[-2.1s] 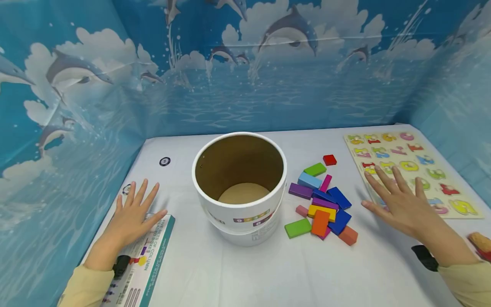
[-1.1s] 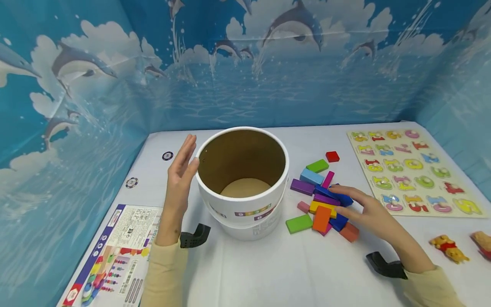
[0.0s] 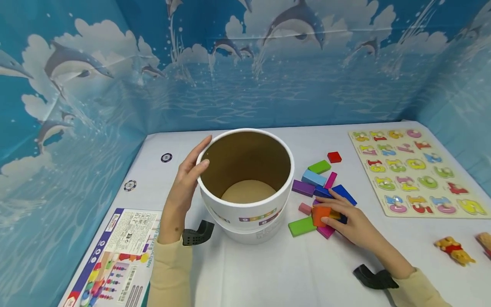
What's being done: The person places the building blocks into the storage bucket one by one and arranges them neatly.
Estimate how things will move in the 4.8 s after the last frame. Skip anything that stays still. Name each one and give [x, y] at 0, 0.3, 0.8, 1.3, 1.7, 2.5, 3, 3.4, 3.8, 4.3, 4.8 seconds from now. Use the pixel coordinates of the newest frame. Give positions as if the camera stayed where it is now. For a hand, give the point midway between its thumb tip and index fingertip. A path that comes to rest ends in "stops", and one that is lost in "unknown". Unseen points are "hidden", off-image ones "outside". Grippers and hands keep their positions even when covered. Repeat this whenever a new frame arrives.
flat orange rectangular block: [321, 216] [318, 217] [332, 160] [242, 159] [238, 182] [263, 198] stops
yellow rectangular block: [326, 212] [326, 212] [326, 212] [326, 212] [326, 212] [326, 212] [326, 212] [323, 210] [324, 208] [325, 201] [328, 176]
right hand: [325, 213] [322, 215] [333, 159] [248, 161] [245, 181] [345, 183] [339, 210] [337, 209] [339, 209] [339, 199] [347, 174]

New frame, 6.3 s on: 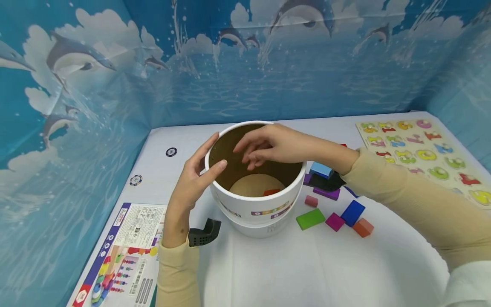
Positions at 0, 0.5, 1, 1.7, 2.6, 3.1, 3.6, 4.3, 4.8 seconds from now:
dark blue rectangular block: [352, 191] [352, 191] [351, 183] [356, 172] [257, 143] [244, 165] [273, 192] stops
right hand: [251, 156] [347, 152] [361, 184] [363, 173] [263, 141] [250, 163] [258, 148] [321, 182] [310, 198]

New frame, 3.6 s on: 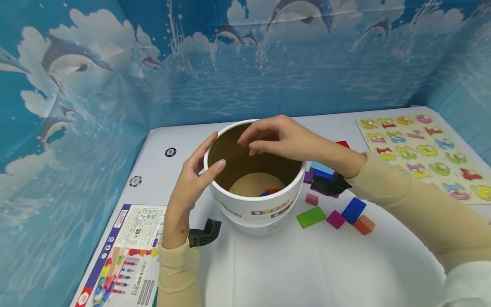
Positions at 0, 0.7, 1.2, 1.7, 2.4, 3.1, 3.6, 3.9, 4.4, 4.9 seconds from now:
small pink block: [311, 199] [311, 199] [313, 196] [313, 193] [315, 189] [324, 147] [252, 146] [245, 161] [258, 176] [258, 176]
right hand: [256, 147] [321, 180] [310, 196] [313, 193] [314, 192] [332, 141] [259, 144] [251, 160] [262, 148] [327, 175]

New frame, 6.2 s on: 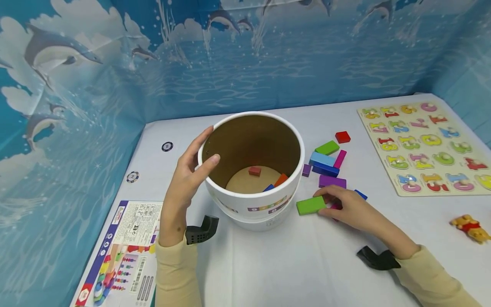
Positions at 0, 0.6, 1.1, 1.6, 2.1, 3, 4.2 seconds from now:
green rectangular block: [311, 205] [327, 175] [267, 117] [237, 154] [244, 181] stops
dark blue rectangular block: [361, 195] [361, 195] [361, 195] [361, 195] [361, 195] [353, 202] [348, 166]
right hand: [323, 206] [343, 172] [287, 112] [246, 149] [260, 142] [360, 200] [366, 162]

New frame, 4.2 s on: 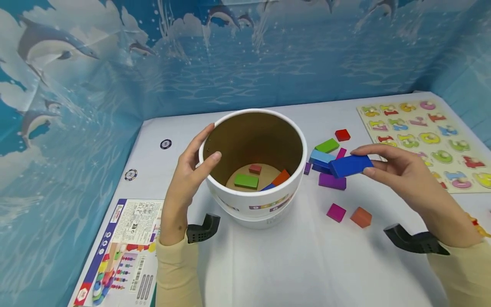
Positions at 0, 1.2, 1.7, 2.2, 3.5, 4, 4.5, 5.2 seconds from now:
dark blue rectangular block: [351, 165] [267, 146] [277, 170] [232, 186] stops
chunky orange block: [361, 217] [361, 217] [361, 217] [361, 217] [361, 214] [359, 204] [328, 175] [325, 128]
right hand: [367, 161] [263, 136] [270, 165] [285, 135] [360, 216] [358, 204] [329, 179] [322, 131]

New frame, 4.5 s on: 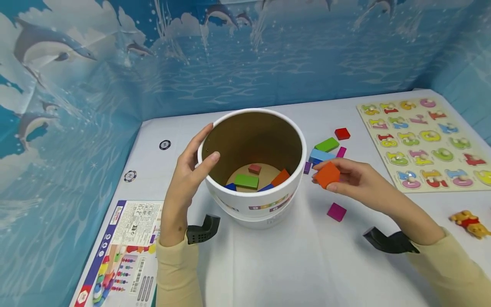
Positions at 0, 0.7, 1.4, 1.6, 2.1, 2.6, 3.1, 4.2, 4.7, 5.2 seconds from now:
chunky orange block: [328, 175] [324, 128] [246, 131] [244, 138] hidden hidden hidden hidden hidden hidden
purple rectangular block: [335, 181] [335, 181] [335, 181] [335, 181] [335, 181] [335, 181] [335, 181] [336, 178] hidden [257, 132]
right hand: [329, 178] [321, 130] [249, 133] [248, 140] [254, 122] [348, 142] [348, 183] [351, 174] [350, 136] [275, 124]

